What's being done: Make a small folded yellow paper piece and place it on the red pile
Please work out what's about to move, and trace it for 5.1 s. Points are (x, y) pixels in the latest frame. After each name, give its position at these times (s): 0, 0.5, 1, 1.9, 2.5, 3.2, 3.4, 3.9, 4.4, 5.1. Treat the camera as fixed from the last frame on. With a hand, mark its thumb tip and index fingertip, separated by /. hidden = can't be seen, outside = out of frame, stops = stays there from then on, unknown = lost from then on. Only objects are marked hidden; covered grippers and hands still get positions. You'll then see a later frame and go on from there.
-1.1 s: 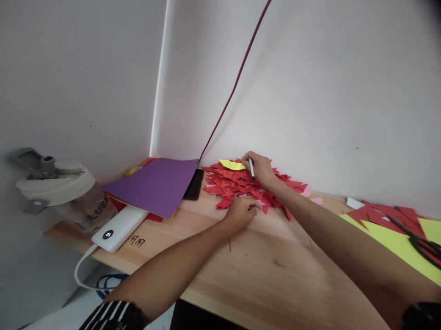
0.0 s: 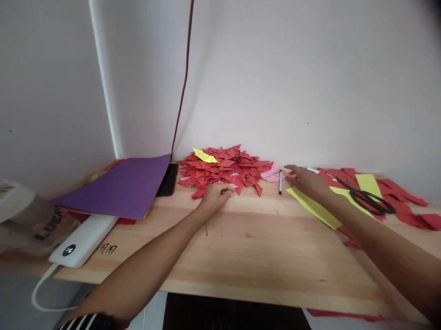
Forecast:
yellow paper sheet: (316, 206) (324, 201) (323, 200) (262, 198) (260, 189) (268, 211) (268, 211) (267, 203) (262, 201) (257, 199)
left hand: (228, 193)/(236, 192) (230, 193)/(237, 193) (235, 192)/(240, 188) (247, 201)/(243, 202) (241, 195)/(241, 196) (239, 207)/(240, 211) (242, 215)/(241, 217) (241, 215)/(241, 219) (243, 221)/(241, 225) (252, 228)/(251, 232)
right hand: (291, 176)/(286, 169) (316, 205)/(311, 206) (311, 195)/(316, 199) (264, 194)/(258, 192) (270, 189)/(269, 188) (280, 194)/(274, 187) (279, 196)/(273, 191) (275, 203)/(268, 203) (272, 209)/(272, 212) (268, 209)/(272, 214)

